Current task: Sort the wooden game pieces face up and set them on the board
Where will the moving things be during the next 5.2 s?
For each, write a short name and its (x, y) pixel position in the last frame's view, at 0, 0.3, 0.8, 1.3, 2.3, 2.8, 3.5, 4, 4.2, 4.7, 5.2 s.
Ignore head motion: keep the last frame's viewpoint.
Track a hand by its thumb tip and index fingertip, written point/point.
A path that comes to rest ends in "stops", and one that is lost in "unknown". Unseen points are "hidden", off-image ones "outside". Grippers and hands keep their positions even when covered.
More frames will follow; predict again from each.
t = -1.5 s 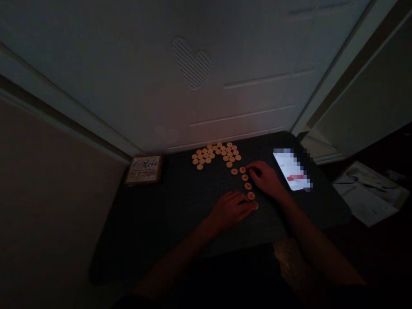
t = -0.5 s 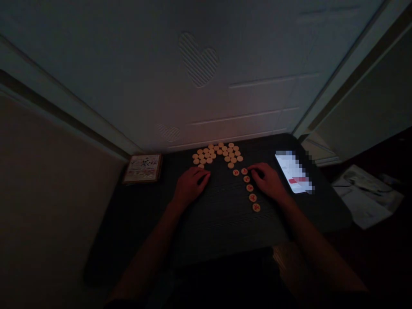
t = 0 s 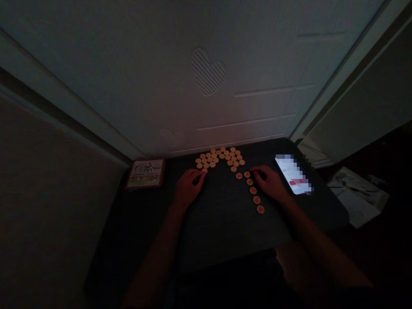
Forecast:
round wooden piece with black character: hidden hidden hidden hidden (250, 155) (262, 178) (267, 192) (268, 195) (267, 193) (263, 176) (223, 165)
left hand: (204, 177)/(205, 174) (202, 176)/(203, 175) (199, 175)/(200, 174) (198, 177)/(200, 174) (199, 179)/(202, 177) (198, 179)/(200, 176) (210, 220)/(212, 212) (209, 228)/(211, 217) (210, 229)/(212, 218) (210, 222)/(215, 215) (218, 170)/(219, 164)
right hand: (255, 174)/(251, 171) (250, 167)/(248, 163) (242, 165)/(243, 162) (218, 165)/(212, 156) (256, 163)/(248, 155) (265, 188)/(262, 177) (269, 198)/(266, 191) (269, 200)/(267, 193) (269, 200)/(267, 193) (269, 179)/(262, 172) (225, 165)/(222, 164)

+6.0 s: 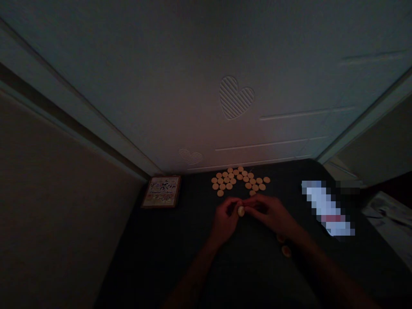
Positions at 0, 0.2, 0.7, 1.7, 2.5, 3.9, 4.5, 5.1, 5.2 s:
round wooden piece with black character: (241, 211) (240, 207) (237, 205) (253, 201) (293, 266) stops
left hand: (242, 203)/(243, 204) (238, 198)/(242, 199) (244, 205)/(244, 195) (247, 207)/(247, 207) (250, 213)/(252, 210) stops
right hand: (245, 211)/(242, 208) (245, 211)/(240, 206) (258, 196)/(254, 193) (256, 204)/(251, 197) (297, 271)/(295, 265) (293, 272)/(289, 252) stops

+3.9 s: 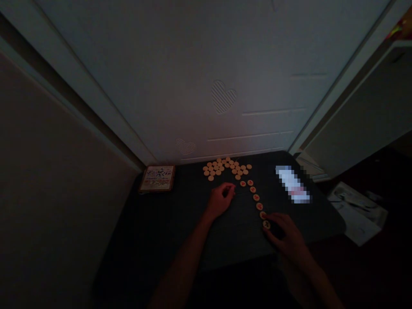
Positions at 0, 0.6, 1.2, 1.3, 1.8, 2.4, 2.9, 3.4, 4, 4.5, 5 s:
round wooden piece with black character: (267, 225) (267, 224) (266, 224) (267, 224) (267, 224) (265, 221) (264, 218) stops
round wooden piece with red character: (263, 215) (263, 215) (263, 215) (263, 215) (263, 215) (262, 212) (261, 210) (260, 207) stops
left hand: (234, 189)/(235, 188) (234, 189)/(236, 188) (235, 189)/(236, 189) (235, 189)/(236, 189) (235, 190)/(236, 189) (235, 190)/(236, 189) (235, 189)/(236, 190) (235, 189)/(236, 189) (246, 199)/(249, 186) (249, 201)/(251, 187) (251, 205)/(255, 193)

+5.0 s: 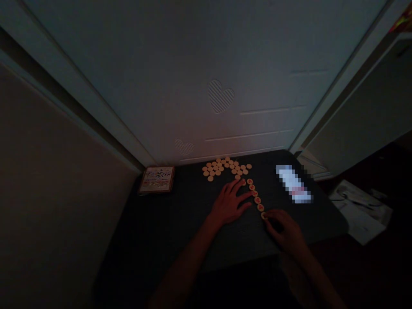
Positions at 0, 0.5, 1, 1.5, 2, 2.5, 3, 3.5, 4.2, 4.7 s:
round wooden piece with black character: (248, 167) (248, 167) (248, 167) (248, 167) (248, 167) (248, 167) (248, 167) (248, 166) (247, 170) (243, 179)
left hand: (251, 205)/(254, 193) (256, 215)/(260, 201) (256, 216)/(258, 199) (250, 206)/(252, 196) (242, 197)/(244, 193) (234, 191)/(236, 190) (232, 191)/(235, 190) (230, 189)/(233, 189) (230, 187)/(233, 187) (232, 186)/(234, 184)
right hand: (268, 223)/(264, 217) (267, 223)/(264, 217) (267, 222)/(264, 216) (266, 222)/(263, 215) (268, 220)/(265, 214) (254, 196)/(248, 185) (249, 182)/(245, 177) (250, 172)/(246, 166) (251, 172)/(245, 170) (245, 180)/(242, 176)

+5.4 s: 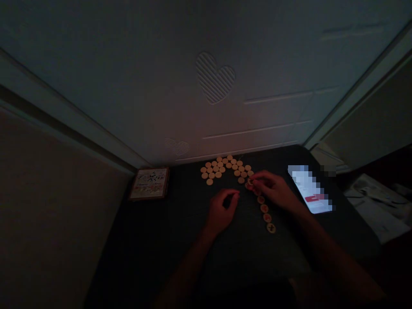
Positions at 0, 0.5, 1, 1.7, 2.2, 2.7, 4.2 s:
round wooden piece with black character: (250, 182) (248, 193) (251, 194) (250, 192) (250, 192) (250, 192) hidden
round wooden piece with black character: (203, 170) (203, 170) (203, 170) (203, 170) (203, 170) (196, 185) (239, 188)
left hand: (237, 196)/(239, 194) (238, 196)/(240, 194) (246, 206)/(253, 198) (240, 200)/(244, 191) (198, 182)/(205, 169) (198, 191)/(199, 185) (241, 193)/(241, 186)
right hand: (254, 183)/(250, 180) (248, 197)/(248, 197) (260, 175)/(259, 176) (260, 173)/(258, 173) (260, 174)/(259, 174) (260, 174)/(258, 174) (248, 194)/(245, 188)

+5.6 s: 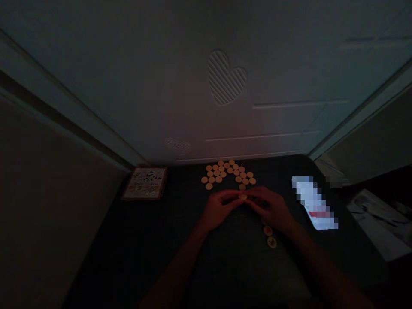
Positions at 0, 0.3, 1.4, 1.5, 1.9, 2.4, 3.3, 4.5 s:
right hand: (248, 203)/(242, 194) (249, 202)/(242, 194) (249, 205)/(242, 194) (249, 205)/(243, 194) (246, 207)/(245, 198) (247, 206)/(254, 206) (246, 204)/(241, 194) (247, 206)/(241, 196)

